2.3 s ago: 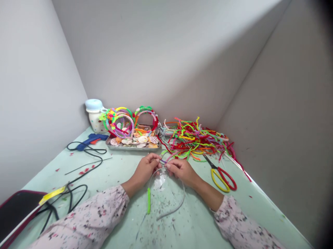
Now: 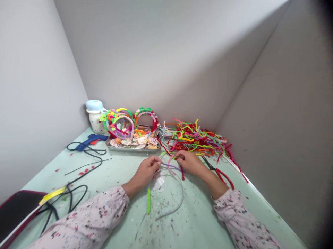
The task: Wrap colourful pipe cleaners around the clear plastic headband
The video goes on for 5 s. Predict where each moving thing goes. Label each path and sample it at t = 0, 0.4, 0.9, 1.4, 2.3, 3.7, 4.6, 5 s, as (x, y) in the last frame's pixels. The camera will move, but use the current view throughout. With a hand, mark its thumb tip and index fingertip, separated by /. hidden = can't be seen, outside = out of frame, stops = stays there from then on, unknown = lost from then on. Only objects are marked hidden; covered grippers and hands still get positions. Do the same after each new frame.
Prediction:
red pipe cleaner: (173, 156) (176, 148) (182, 150) (183, 144) (222, 120) (170, 167) (182, 158) (181, 156)
purple pipe cleaner: (171, 167) (179, 142) (185, 142) (186, 141) hidden hidden hidden hidden
left hand: (162, 162)/(162, 164) (162, 163)/(162, 165) (162, 163)/(162, 163) (163, 164)/(163, 156) (165, 166)/(165, 162) (155, 153)/(162, 157) (155, 154)/(157, 159) (157, 156)/(158, 159)
right hand: (179, 160)/(176, 158) (186, 149)/(186, 147) (192, 146)/(190, 141) (193, 145)/(190, 139) (227, 128)/(233, 124) (167, 162)/(166, 159) (169, 160)/(168, 162) (171, 158)/(169, 156)

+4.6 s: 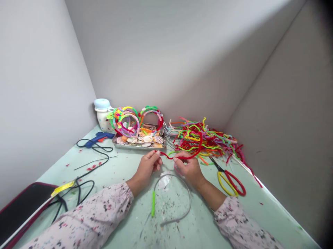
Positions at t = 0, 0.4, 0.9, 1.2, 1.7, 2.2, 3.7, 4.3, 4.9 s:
red pipe cleaner: (188, 158) (187, 155) (189, 157) (188, 152) (188, 149) (189, 149) (187, 150) (186, 150) (188, 156)
left hand: (160, 152)/(162, 158) (163, 155)/(164, 157) (163, 155)/(166, 156) (165, 158)/(169, 157) (169, 162)/(172, 159) (170, 161)/(169, 165) (168, 161)/(168, 166) (167, 160)/(167, 167) (165, 158)/(165, 162)
right hand: (175, 158)/(174, 160) (176, 156)/(175, 155) (175, 157)/(174, 161) (177, 153)/(178, 162) (181, 151)/(181, 161) (182, 152)/(183, 161) (177, 156)/(175, 156) (178, 156)/(178, 156) (173, 161)/(172, 159)

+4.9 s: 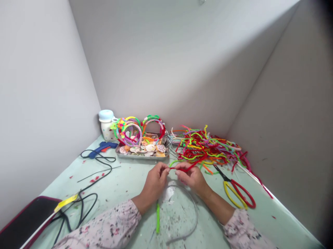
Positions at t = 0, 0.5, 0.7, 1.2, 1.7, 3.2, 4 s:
red pipe cleaner: (191, 166) (191, 161) (190, 160) (186, 159) (186, 175) (198, 172) (199, 166)
left hand: (168, 169)/(169, 172) (162, 163)/(162, 168) (160, 162)/(160, 167) (158, 161)/(159, 166) (155, 159)/(157, 164) (169, 172)/(171, 173) (171, 173)/(174, 170)
right hand: (177, 172)/(175, 169) (184, 161)/(181, 160) (187, 160)/(183, 158) (191, 158)/(190, 158) (177, 172)/(176, 177) (177, 167)/(175, 164) (180, 162)/(179, 166)

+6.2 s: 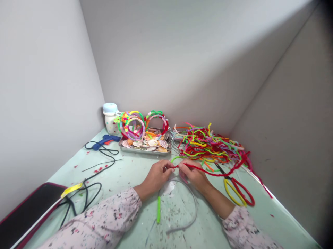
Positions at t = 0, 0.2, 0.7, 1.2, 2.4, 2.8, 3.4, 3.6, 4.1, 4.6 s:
red pipe cleaner: (208, 173) (209, 172) (207, 165) (206, 163) (208, 169) stops

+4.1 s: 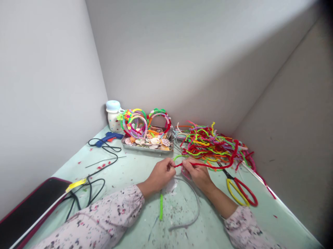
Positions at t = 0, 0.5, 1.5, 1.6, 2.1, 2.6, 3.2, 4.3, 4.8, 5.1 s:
red pipe cleaner: (211, 167) (210, 167) (211, 165) (211, 163) (204, 161) (198, 160) (195, 160) (195, 156) stops
right hand: (184, 161)/(185, 172) (184, 161)/(185, 172) (185, 160)/(184, 170) (186, 159)/(186, 169) (183, 161)/(182, 164) (180, 162)/(182, 169) (181, 163)/(183, 171) (183, 161)/(182, 164) stops

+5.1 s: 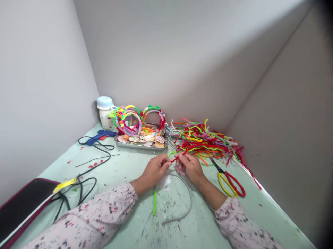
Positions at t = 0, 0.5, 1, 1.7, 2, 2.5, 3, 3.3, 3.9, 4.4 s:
red pipe cleaner: (187, 150) (187, 150) (187, 149) (188, 149) (186, 149) (185, 150) (185, 150) (182, 150) (175, 159) (173, 167)
right hand: (181, 154)/(176, 158) (182, 153)/(183, 162) (182, 153)/(183, 159) (185, 150)/(185, 156) (183, 151)/(184, 157) (178, 155)/(178, 159) (181, 153)/(183, 160) (181, 153)/(184, 160) (176, 162)/(177, 169) (171, 167)/(175, 175)

